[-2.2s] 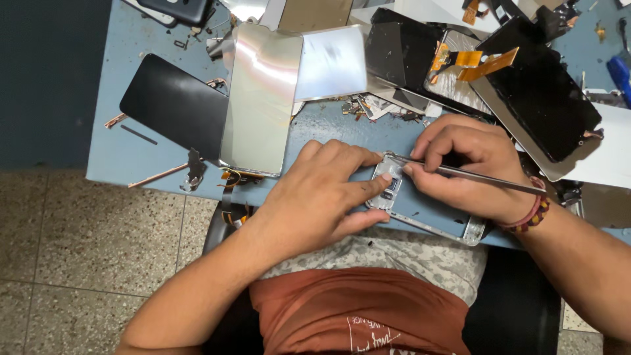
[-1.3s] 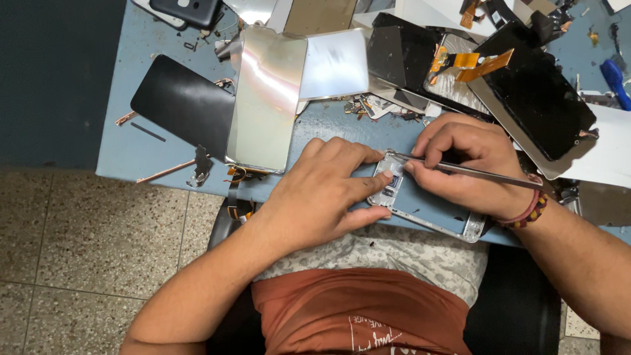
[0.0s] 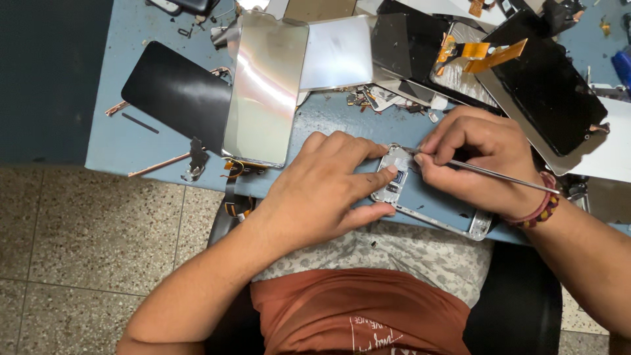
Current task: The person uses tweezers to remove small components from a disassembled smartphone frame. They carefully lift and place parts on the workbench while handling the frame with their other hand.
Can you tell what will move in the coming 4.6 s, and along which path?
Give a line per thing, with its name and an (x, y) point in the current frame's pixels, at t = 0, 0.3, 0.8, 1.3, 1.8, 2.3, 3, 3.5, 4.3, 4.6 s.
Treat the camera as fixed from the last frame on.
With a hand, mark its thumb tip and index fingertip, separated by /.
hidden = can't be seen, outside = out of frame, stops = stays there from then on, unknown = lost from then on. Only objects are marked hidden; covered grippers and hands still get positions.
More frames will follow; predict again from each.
metal tweezers: (478, 170) (431, 117) (433, 63) (437, 95) (441, 99) (450, 98) (470, 84) (475, 68) (471, 42) (463, 57)
left hand: (388, 218)/(392, 173) (346, 165)/(351, 125) (353, 113)/(356, 73) (358, 141)/(360, 103) (365, 147)/(367, 108) (371, 142)/(373, 103) (378, 144)/(380, 106) (377, 116)/(379, 76) (380, 86)/(384, 45) (380, 89)/(384, 47)
right hand: (420, 164)/(445, 164) (380, 119)/(401, 116) (384, 71)/(402, 68) (387, 97)/(407, 95) (393, 105)/(410, 101) (400, 101)/(420, 98) (421, 82)/(439, 89) (462, 57)/(465, 31) (429, 50)/(421, 35) (420, 61)/(422, 47)

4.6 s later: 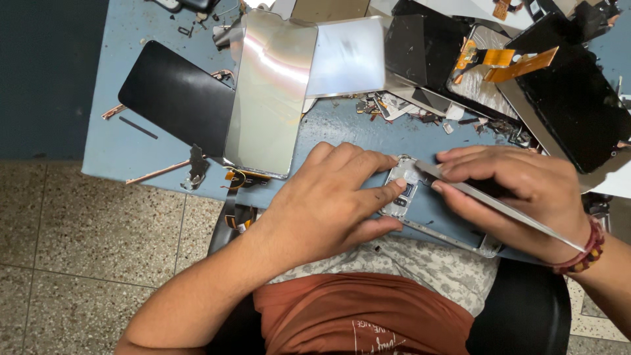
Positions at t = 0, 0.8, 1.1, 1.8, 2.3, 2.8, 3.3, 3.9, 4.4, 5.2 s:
metal tweezers: (499, 205) (485, 214) (476, 220) (483, 235) (498, 242) (492, 248) (496, 256) (501, 263) (588, 238) (626, 225)
left hand: (393, 235)/(401, 186) (393, 246)/(400, 196) (390, 251)/(397, 203) (395, 264)/(401, 215) (411, 272)/(417, 225) (410, 278)/(415, 229) (414, 287)/(418, 238) (421, 295)/(425, 246) (427, 291)/(431, 244) (446, 290)/(449, 244)
right hand: (444, 194)/(447, 179) (436, 202)/(439, 189) (432, 208)/(433, 195) (435, 220)/(438, 208) (447, 225)/(454, 215) (442, 232)/(447, 222) (447, 235)/(452, 225) (452, 246)/(454, 235) (539, 212)/(513, 220) (583, 218)/(552, 182)

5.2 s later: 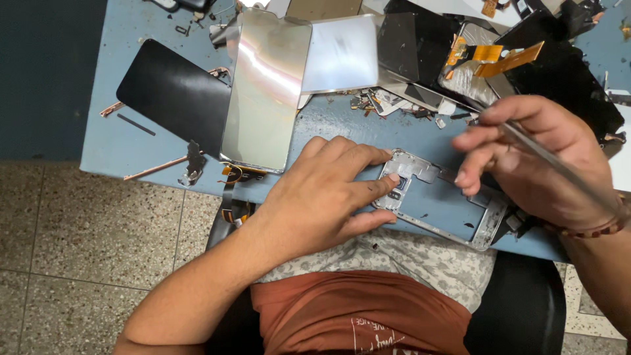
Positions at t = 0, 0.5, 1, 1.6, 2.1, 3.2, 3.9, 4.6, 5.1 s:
metal tweezers: (542, 153) (491, 167) (468, 184) (470, 182) (460, 188) (455, 200) (462, 204) (468, 196) (459, 200)
left hand: (389, 226)/(392, 183) (388, 222)/(390, 180) (387, 222)/(390, 179) (385, 226)/(389, 186) (378, 231)/(382, 189) (380, 236)/(384, 195) (382, 238)/(384, 195) (385, 239)/(387, 198) (379, 238)/(382, 198)
right hand: (508, 150)/(482, 121) (443, 170)/(451, 164) (430, 185)/(438, 179) (426, 183)/(439, 183) (420, 188)/(431, 187) (416, 196)/(427, 191) (420, 195)/(432, 194) (424, 192)/(440, 192) (417, 195)/(432, 196)

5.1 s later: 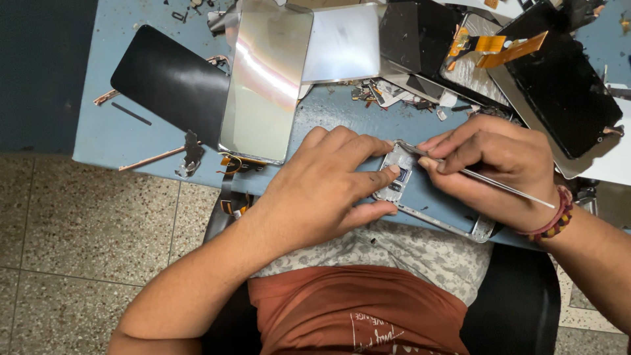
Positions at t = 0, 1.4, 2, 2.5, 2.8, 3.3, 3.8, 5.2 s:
metal tweezers: (476, 176) (485, 180) (490, 185) (483, 179) (488, 174) (483, 174) (471, 173) (476, 168)
left hand: (391, 217)/(393, 174) (398, 220)/(402, 176) (400, 215)/(402, 171) (391, 215)/(396, 169) (397, 209)/(403, 166) (391, 208)/(397, 164) (384, 204)/(389, 161) (396, 206)/(398, 164)
right hand: (431, 172)/(447, 172) (435, 175)/(455, 173) (438, 170)/(460, 174) (430, 165)/(453, 169) (436, 162)/(459, 164) (430, 160)/(452, 164) (422, 161)/(443, 165) (432, 164)/(449, 164)

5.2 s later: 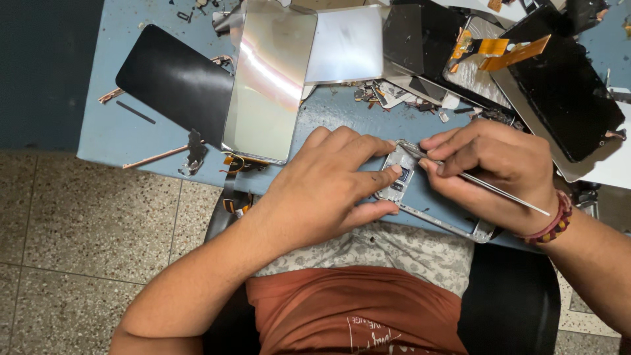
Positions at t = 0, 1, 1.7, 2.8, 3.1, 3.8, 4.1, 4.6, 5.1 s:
metal tweezers: (473, 178) (469, 198) (518, 186) (480, 183) (481, 185) (483, 190) (482, 194) (481, 201) (460, 203)
left hand: (392, 216)/(395, 174) (388, 191)/(392, 159) (389, 180)/(393, 168) (394, 192)/(391, 174) (394, 192)/(391, 174) (392, 194)/(389, 178) (398, 194)/(393, 177) (401, 191)/(395, 176) (398, 199)/(391, 183)
right hand: (428, 174)/(446, 175) (433, 203)/(442, 198) (457, 178)/(478, 181) (433, 186)/(446, 184) (432, 183)/(450, 184) (431, 187)/(450, 188) (433, 189)/(454, 190) (434, 191)/(448, 187) (427, 186)/(419, 169)

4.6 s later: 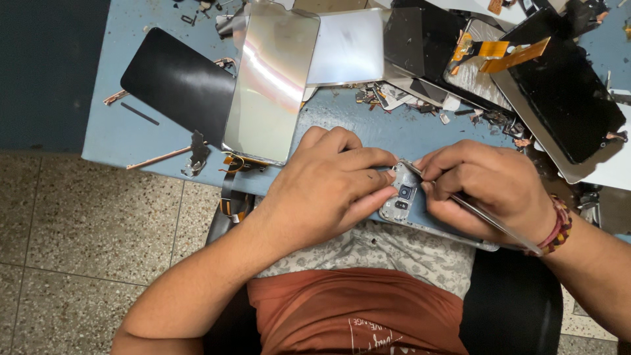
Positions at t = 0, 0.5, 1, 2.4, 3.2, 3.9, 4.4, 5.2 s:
metal tweezers: (473, 208) (453, 210) (444, 211) (456, 210) (460, 211) (481, 219) (508, 225) (420, 250)
silver smartphone frame: (444, 205) (444, 205) (444, 205) (444, 205) (444, 205) (444, 205) (444, 205) (393, 204)
left hand: (392, 198)/(387, 183) (389, 206)/(383, 190) (385, 207)/(380, 191) (397, 205)/(391, 189) (396, 204)/(390, 188) (378, 206)/(381, 189) (337, 192)/(367, 154) (344, 227)/(355, 160)
right hand: (426, 198)/(440, 194) (420, 193)/(412, 176) (414, 192)/(406, 174) (423, 191)/(417, 172) (427, 186)/(423, 174) (437, 184)/(436, 169) (447, 188)/(449, 177) (385, 237)/(398, 239)

